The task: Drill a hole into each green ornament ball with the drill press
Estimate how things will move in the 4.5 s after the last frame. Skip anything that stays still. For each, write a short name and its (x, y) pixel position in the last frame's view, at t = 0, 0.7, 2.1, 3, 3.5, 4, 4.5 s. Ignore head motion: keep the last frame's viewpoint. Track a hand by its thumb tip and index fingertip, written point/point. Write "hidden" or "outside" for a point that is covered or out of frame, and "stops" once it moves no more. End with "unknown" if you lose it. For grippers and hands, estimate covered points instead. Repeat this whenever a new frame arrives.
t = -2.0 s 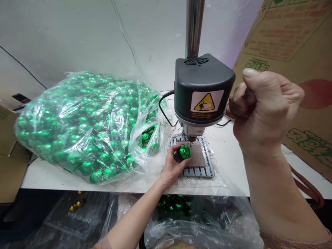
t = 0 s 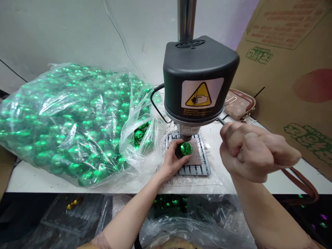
green ornament ball: (186, 149) (185, 148) (174, 164) hidden hidden hidden hidden
green ornament ball: hidden hidden hidden hidden hidden (158, 126) (166, 136)
drill press lever with red knob: (227, 127) (231, 119) (235, 110) (233, 111) stops
left hand: (191, 154)/(184, 143) (191, 154)/(183, 142) (180, 172)/(175, 166) (159, 159)/(165, 159) (142, 135)/(144, 128) (143, 136)/(147, 132) (164, 143)/(167, 131)
right hand: (233, 135)/(249, 156) (251, 104)/(256, 140) (258, 64)/(262, 113) (259, 72)/(260, 120) (257, 74)/(257, 118) (258, 73)/(251, 118) (259, 75)/(252, 120)

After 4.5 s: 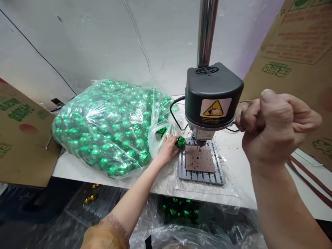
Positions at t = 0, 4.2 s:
drill press lever with red knob: (242, 118) (253, 97)
left hand: (178, 148)/(181, 137) (145, 164)/(144, 158)
right hand: (260, 94)/(258, 127) (164, 152)/(170, 146)

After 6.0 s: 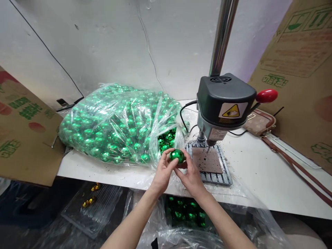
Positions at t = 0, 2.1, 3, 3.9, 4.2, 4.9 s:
green ornament ball: (177, 156) (175, 215) (195, 151) (203, 151) (205, 153) (207, 154)
clear plastic bag partly filled with green ornaments: (189, 220) (220, 245) (213, 229) stops
left hand: (179, 157)/(175, 149) (178, 222)/(181, 208) (193, 144)/(192, 142) (208, 156)/(202, 145) (212, 160)/(205, 147) (212, 161)/(206, 148)

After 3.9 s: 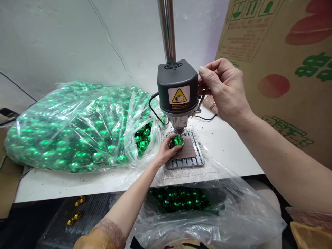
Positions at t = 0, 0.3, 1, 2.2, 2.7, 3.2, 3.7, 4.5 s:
green ornament ball: (178, 141) (180, 143) (182, 144) (182, 145) (182, 145) (182, 145) (186, 187) hidden
drill press lever with red knob: (205, 89) (204, 90) (204, 89) (206, 116) (205, 120) (204, 113) (203, 104) (203, 103)
left hand: (182, 145)/(177, 136) (186, 148)/(179, 137) (187, 149)/(181, 138) (187, 150)/(181, 139) (187, 150)/(182, 140) (187, 150)/(182, 140) (193, 196)/(191, 182) (149, 139)/(146, 131)
right hand: (195, 66)/(202, 75) (197, 66)/(201, 75) (195, 46)/(208, 80) (208, 111)/(222, 133) (206, 123)/(222, 137) unknown

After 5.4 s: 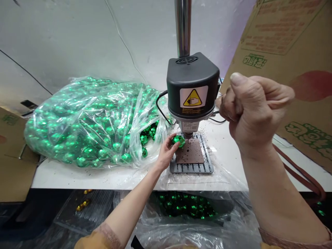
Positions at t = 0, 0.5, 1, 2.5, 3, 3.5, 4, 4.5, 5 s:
green ornament ball: (178, 141) (185, 142) (188, 145) (189, 147) (189, 147) (189, 148) (186, 164) hidden hidden
drill press lever with red knob: (224, 107) (227, 106) (226, 107) (223, 123) (221, 125) (221, 127) (223, 108) stops
left hand: (179, 140)/(176, 134) (187, 145)/(184, 136) (192, 151)/(186, 139) (195, 153)/(187, 143) (194, 153)/(186, 142) (195, 153)/(186, 143) (194, 170)/(187, 160) (153, 145)/(158, 141) (159, 139)/(158, 131)
right hand: (228, 77)/(233, 113) (231, 77)/(237, 114) (230, 79)/(238, 114) (229, 119)/(242, 143) (222, 131)/(238, 151) (219, 136)/(241, 154) (226, 75)/(236, 107) (230, 78)/(235, 110) (231, 80)/(236, 113)

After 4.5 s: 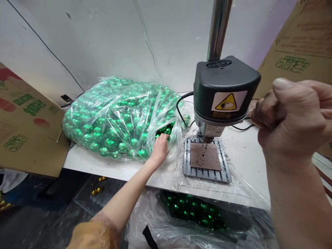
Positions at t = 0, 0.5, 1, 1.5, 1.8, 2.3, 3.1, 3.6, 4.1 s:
green ornament ball: hidden (169, 132) (191, 145) (202, 147) (203, 147) (204, 148) (205, 151) stops
drill press lever with red knob: (258, 113) (258, 114) (260, 115) (264, 113) (264, 114) (265, 114) (261, 121) (255, 128) (251, 131)
left hand: (168, 145)/(173, 140) (174, 139)/(174, 131) (191, 142)/(188, 138) (205, 149)/(200, 140) (206, 150)/(201, 141) (207, 153)/(202, 143) (210, 158)/(203, 146) stops
right hand: (272, 82)/(275, 116) (273, 84)/(275, 119) (275, 83)/(273, 120) (276, 84)/(279, 122) (276, 85)/(280, 122) (280, 86)/(283, 125) (274, 97)/(282, 135) (268, 124)/(288, 153) (257, 139)/(279, 162)

